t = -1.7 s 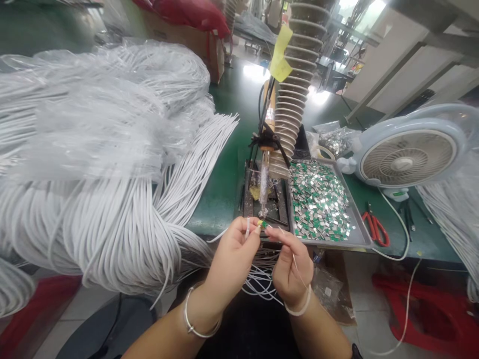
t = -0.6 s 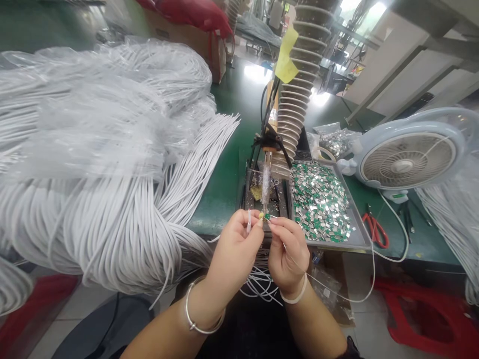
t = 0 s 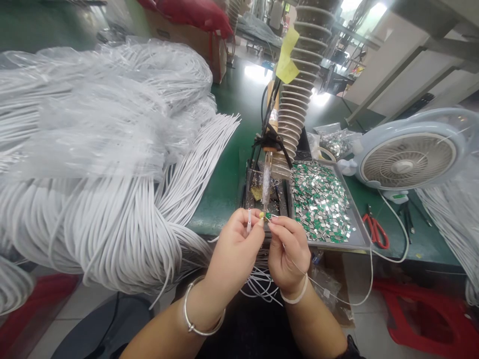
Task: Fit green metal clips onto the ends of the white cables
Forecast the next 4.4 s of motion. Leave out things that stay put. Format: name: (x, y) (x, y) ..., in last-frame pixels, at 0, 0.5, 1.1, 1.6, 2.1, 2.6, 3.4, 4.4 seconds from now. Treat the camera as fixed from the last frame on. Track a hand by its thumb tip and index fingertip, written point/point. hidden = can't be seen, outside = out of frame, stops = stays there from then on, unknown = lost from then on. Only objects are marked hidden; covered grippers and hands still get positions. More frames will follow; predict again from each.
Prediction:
green metal clip: (268, 215) (266, 221) (267, 230) (265, 221) (263, 214) (264, 212) (265, 223) (268, 217)
few white cables: (249, 222) (247, 227) (243, 232) (244, 229) (245, 225) (244, 222) (243, 232) (241, 226)
thin solder wire: (308, 276) (308, 275) (309, 271) (310, 267) (309, 265) (309, 266) (312, 265) (312, 261)
left hand: (263, 220)/(259, 226) (261, 224)/(258, 232) (262, 231)/(264, 238) (261, 227)/(259, 234) (262, 222)/(260, 227) (261, 219)/(261, 224) (260, 227)/(262, 231) (262, 219)/(263, 225)

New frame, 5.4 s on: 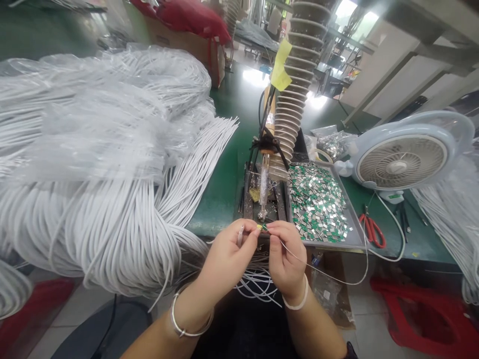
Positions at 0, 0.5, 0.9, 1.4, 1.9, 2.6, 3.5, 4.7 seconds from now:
green metal clip: hidden hidden hidden hidden (276, 238) (268, 232) (266, 228) (266, 217)
few white cables: (240, 236) (241, 237) (245, 235) (247, 234) (249, 237) (248, 242) (248, 237) (248, 228)
thin solder wire: (308, 264) (334, 273) (345, 247) (343, 255) (317, 273) (309, 277) (300, 279) (304, 279)
right hand: (275, 238)/(266, 235) (305, 233)/(295, 226) (301, 211)/(296, 208) (308, 214)/(301, 213) (284, 236)/(278, 234) (275, 239)/(269, 236) (282, 251)/(281, 235) (274, 237)/(265, 226)

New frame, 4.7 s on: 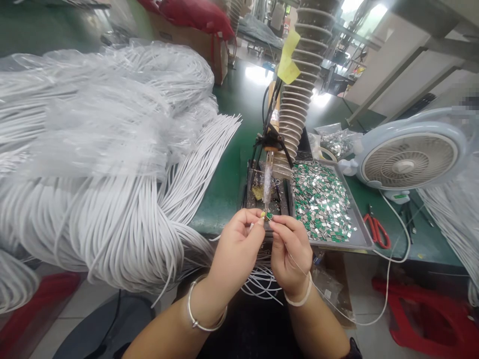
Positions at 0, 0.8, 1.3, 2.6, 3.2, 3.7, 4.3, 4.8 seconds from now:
green metal clip: (269, 215) (269, 217) (268, 227) (265, 212) (264, 211) (263, 214) hidden hidden
few white cables: (251, 226) (250, 227) (248, 234) (245, 224) (244, 223) (243, 227) (260, 250) (255, 249)
thin solder wire: (308, 278) (309, 279) (308, 273) (311, 260) (312, 261) (310, 263) (334, 276) (345, 256)
left hand: (262, 221)/(262, 227) (262, 220)/(260, 229) (265, 230)/(264, 236) (264, 220)/(261, 226) (263, 219)/(261, 225) (261, 222)/(260, 229) (266, 250)/(272, 259) (264, 241)/(264, 254)
right hand: (277, 235)/(268, 224) (277, 237)/(268, 226) (278, 232)/(270, 231) (278, 230)/(271, 224) (278, 228)/(269, 223) (275, 233)/(266, 228) (304, 236)/(294, 226) (302, 209)/(298, 208)

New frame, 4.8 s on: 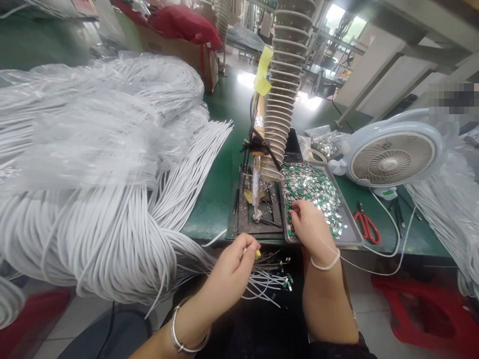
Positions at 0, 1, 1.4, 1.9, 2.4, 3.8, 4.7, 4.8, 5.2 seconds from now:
green metal clip: hidden (269, 235) (267, 236) (264, 237) (261, 226) (260, 218) (260, 224) (262, 229) (263, 230)
few white cables: (248, 252) (251, 240) (251, 242) (249, 238) (246, 233) (244, 226) (244, 232) (245, 235) (245, 240)
thin solder wire: (337, 254) (308, 274) (306, 275) (303, 281) (295, 289) (297, 272) (301, 274) (302, 274) (296, 281)
left hand: (257, 243)/(257, 257) (261, 236)/(259, 243) (262, 238)/(259, 246) (260, 233)/(256, 238) (257, 228)/(253, 233) (254, 222)/(251, 227) (254, 228)/(252, 233) (256, 231)/(254, 237) (258, 236)/(260, 240)
right hand: (294, 210)/(290, 209) (275, 238)/(269, 238) (273, 238)/(267, 240) (282, 245)/(277, 226) (272, 253)/(266, 240) (269, 236)/(260, 227) (275, 239)/(266, 228) (274, 237)/(265, 227) (272, 237)/(263, 230)

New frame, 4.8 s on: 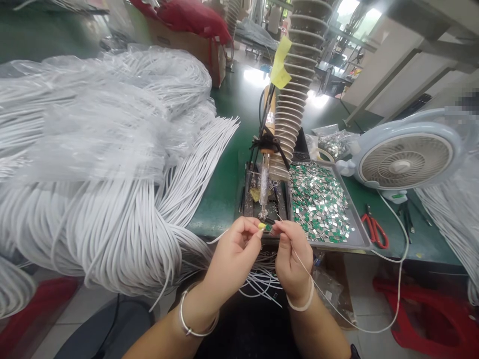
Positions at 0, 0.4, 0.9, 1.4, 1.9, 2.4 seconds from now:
green metal clip: (269, 228) (269, 230) (264, 221) (263, 213) stops
thin solder wire: (310, 276) (304, 284) (311, 273) (308, 270) stops
left hand: (262, 230)/(260, 236) (264, 235)/(266, 239) (261, 228)/(261, 233) (260, 222)/(259, 228) stops

